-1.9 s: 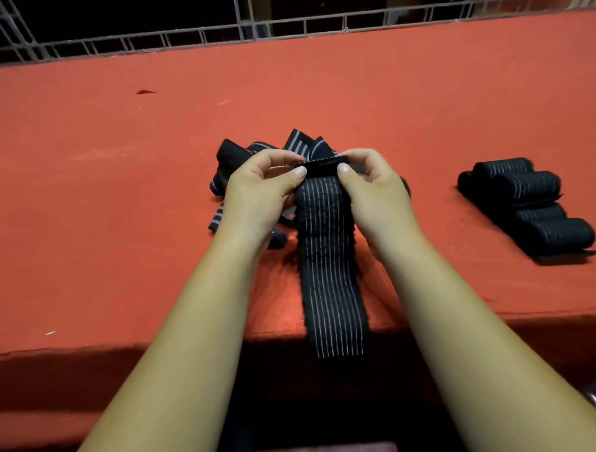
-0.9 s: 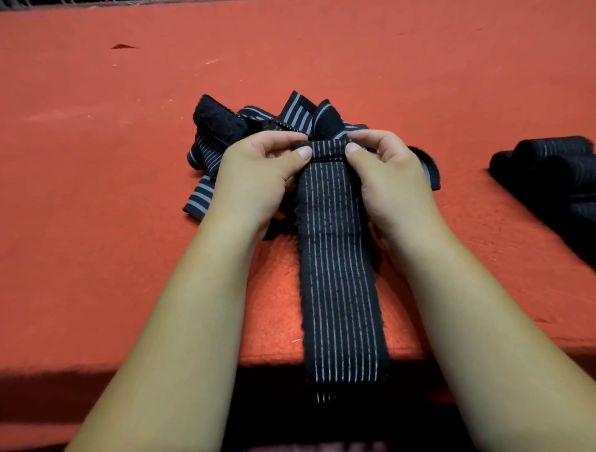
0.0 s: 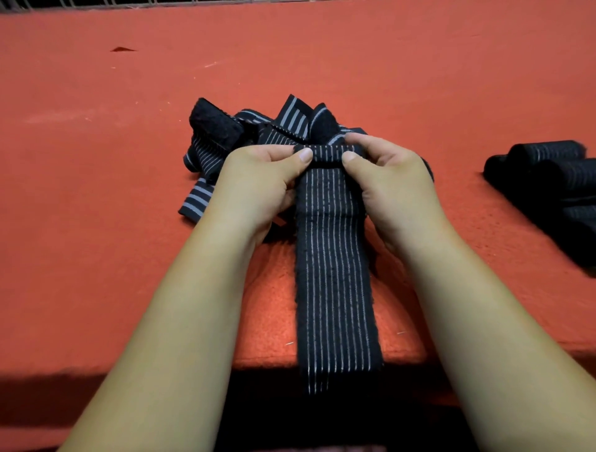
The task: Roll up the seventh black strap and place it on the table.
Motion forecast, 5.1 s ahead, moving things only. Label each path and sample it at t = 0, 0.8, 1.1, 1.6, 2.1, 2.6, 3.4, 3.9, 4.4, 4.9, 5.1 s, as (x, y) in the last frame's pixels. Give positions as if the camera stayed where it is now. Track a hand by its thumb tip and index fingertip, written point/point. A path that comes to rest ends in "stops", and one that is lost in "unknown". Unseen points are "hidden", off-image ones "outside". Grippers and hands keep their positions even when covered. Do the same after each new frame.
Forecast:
black strap with thin white stripes: (330, 214) (331, 214) (330, 214) (331, 210) (330, 209) (332, 204) (337, 210) (332, 203) (335, 204) (334, 201) (332, 195)
left hand: (309, 159)/(322, 165) (311, 155)/(331, 155) (305, 138)/(322, 153) (312, 160)/(317, 139) (324, 157)/(336, 138) (325, 176)/(342, 142) (331, 170)/(342, 165) (312, 147)/(321, 141) (321, 173)/(331, 136) (324, 146)/(337, 158) (319, 157)/(317, 134)
right hand: (347, 159)/(338, 141) (354, 149)/(333, 150) (344, 159)/(331, 141) (349, 134)/(336, 153) (358, 133)/(355, 142) (350, 150)/(341, 135) (354, 179)/(338, 148) (350, 168)/(337, 146) (352, 140)/(336, 149) (347, 157)/(337, 145) (357, 133)/(326, 155)

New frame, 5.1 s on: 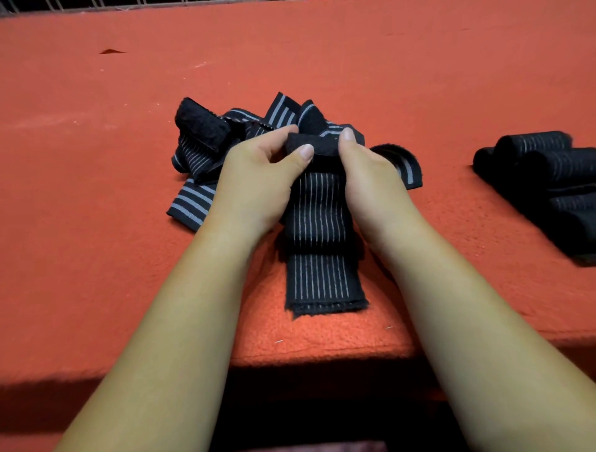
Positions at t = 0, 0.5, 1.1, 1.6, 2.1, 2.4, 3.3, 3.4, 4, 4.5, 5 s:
black strap with thin white stripes: (319, 191) (323, 182) (314, 177) (318, 169) (320, 170) (330, 160) (320, 158) (323, 157) (331, 144) (352, 154) (405, 156)
left hand: (305, 153)/(302, 131) (308, 157)/(317, 150) (294, 141)/(310, 161) (301, 166)/(306, 133) (302, 175)/(307, 135) (309, 163)/(314, 137) (306, 143)/(306, 143) (310, 154)/(302, 138) (310, 155)/(310, 137) (348, 163)/(343, 137) (430, 170)/(421, 145)
right hand: (341, 128)/(312, 152) (345, 147)/(332, 133) (332, 138)/(319, 135) (336, 134)/(318, 151) (325, 145)/(320, 145) (342, 132)/(343, 139) (329, 140)/(327, 120) (334, 129)/(322, 131) (351, 130)/(342, 126) (378, 146)/(372, 133) (476, 160)/(462, 139)

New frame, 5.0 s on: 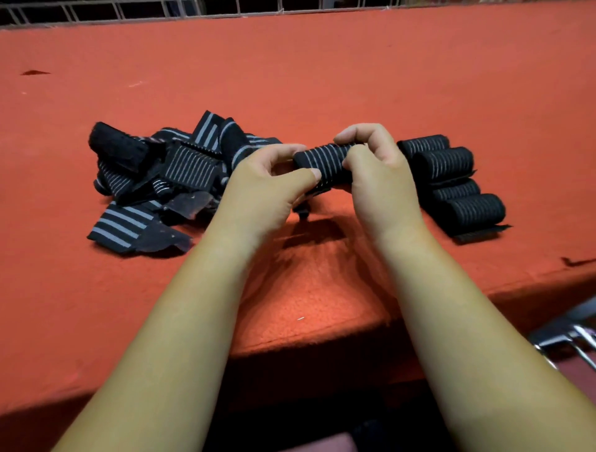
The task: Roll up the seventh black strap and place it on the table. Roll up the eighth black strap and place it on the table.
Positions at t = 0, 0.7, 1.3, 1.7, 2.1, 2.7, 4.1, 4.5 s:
black strap with thin white stripes: (326, 163) (439, 168) (440, 183) (448, 183) (457, 183) stops
black strap with thin white stripes: (190, 167) (190, 167) (190, 167) (190, 167) (190, 167) (194, 175) (240, 182) (233, 239)
left hand: (316, 175)/(311, 154) (450, 189)/(435, 172) (456, 190)/(433, 180) (411, 182)/(417, 173) (301, 168)/(310, 160) (193, 203)/(175, 151) (195, 176)/(191, 173) (176, 194)/(205, 189)
right hand: (351, 164)/(337, 147) (494, 159)/(486, 140) (491, 178)/(475, 171) (486, 141)/(476, 126) (353, 134)/(339, 127) (210, 179)/(195, 169) (228, 141)/(220, 144) (215, 172)/(228, 238)

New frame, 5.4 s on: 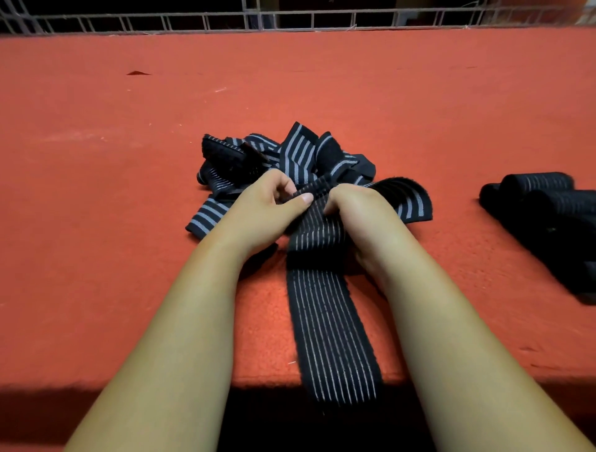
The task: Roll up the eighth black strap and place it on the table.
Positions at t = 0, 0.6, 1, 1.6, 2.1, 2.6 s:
black strap with thin white stripes: (319, 261) (327, 244) (323, 239) (312, 239) (324, 241) (348, 226)
left hand: (308, 193)/(295, 196) (291, 171)/(298, 187) (238, 164)/(228, 119) (251, 170)/(252, 176) (270, 187)/(269, 171) (233, 202)/(248, 188)
right hand: (323, 213)/(325, 213) (318, 201)/(299, 191) (302, 181)/(295, 188) (292, 186)/(281, 201) (297, 194)/(276, 200) (360, 161)/(350, 155)

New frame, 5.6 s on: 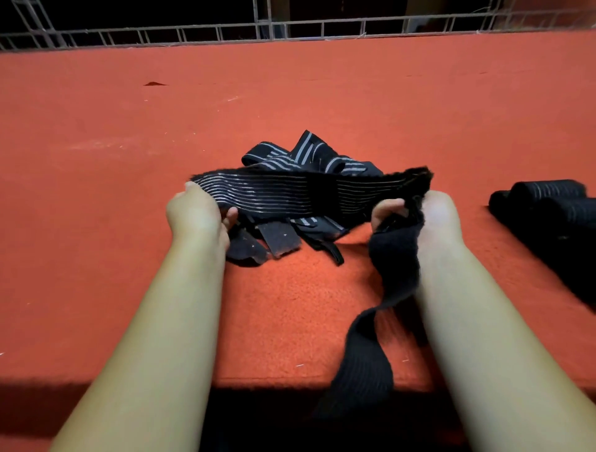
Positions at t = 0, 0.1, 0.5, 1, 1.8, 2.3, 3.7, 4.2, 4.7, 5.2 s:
black strap with thin white stripes: (377, 196) (374, 201) (378, 230) (359, 226) (341, 222) (333, 231) (355, 222) (401, 248) (340, 258) (345, 258)
left hand: (190, 185)/(206, 185) (213, 175)/(216, 176) (299, 197)/(337, 166) (317, 161)/(321, 155) (302, 154)/(309, 156) (305, 135)/(330, 153) (328, 89)/(350, 100) (316, 33)/(346, 61) (308, 163)/(324, 174) (328, 183)/(344, 175)

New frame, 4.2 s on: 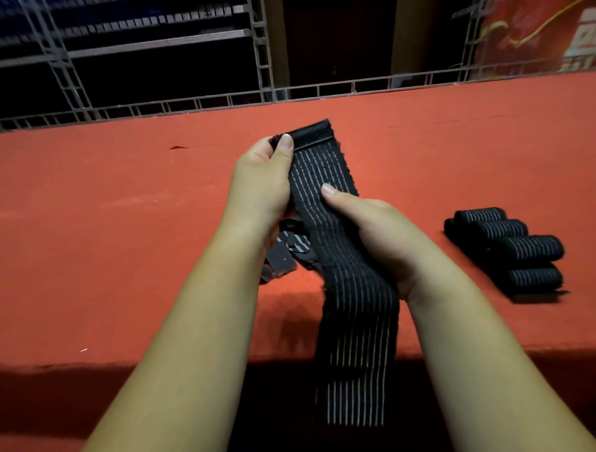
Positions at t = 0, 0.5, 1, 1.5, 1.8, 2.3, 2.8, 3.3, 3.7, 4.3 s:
black strap with thin white stripes: (345, 252) (322, 269) (326, 269) (329, 267) (332, 265) (335, 262) (335, 260) (335, 259) (339, 258) (341, 260)
left hand: (288, 142)/(306, 152) (295, 206)/(307, 212) (310, 218)/(321, 212) (313, 210)/(323, 216) (311, 217)/(319, 213) (316, 227)/(326, 215) (320, 222)/(325, 234) (318, 223)/(329, 206) (322, 209)/(334, 217) (329, 220)/(331, 217)
right hand: (323, 193)/(307, 223) (316, 234)/(312, 253) (337, 202)/(328, 210) (344, 216)/(337, 213) (348, 217)/(344, 207) (350, 212)/(341, 221) (347, 217)/(349, 204) (353, 213)/(342, 236) (350, 217)/(339, 213) (353, 217)/(341, 226)

